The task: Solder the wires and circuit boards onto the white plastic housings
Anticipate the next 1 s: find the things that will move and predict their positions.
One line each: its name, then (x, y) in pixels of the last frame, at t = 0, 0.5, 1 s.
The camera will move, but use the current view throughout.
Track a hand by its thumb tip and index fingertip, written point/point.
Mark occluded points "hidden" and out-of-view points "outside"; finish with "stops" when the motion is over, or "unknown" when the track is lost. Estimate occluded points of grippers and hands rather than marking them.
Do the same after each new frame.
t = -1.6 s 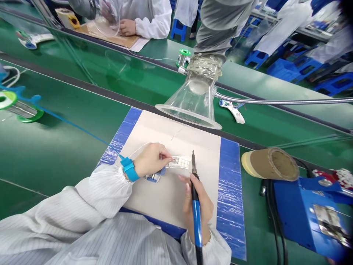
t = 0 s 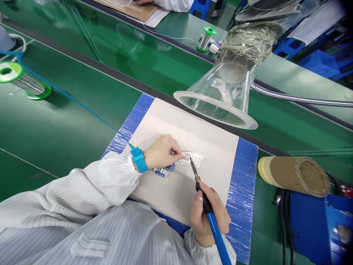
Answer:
blue and black soldering iron: (210, 213) (209, 211) (206, 205)
right hand: (198, 192)/(202, 184) (198, 191)/(202, 182) (195, 188)/(197, 177)

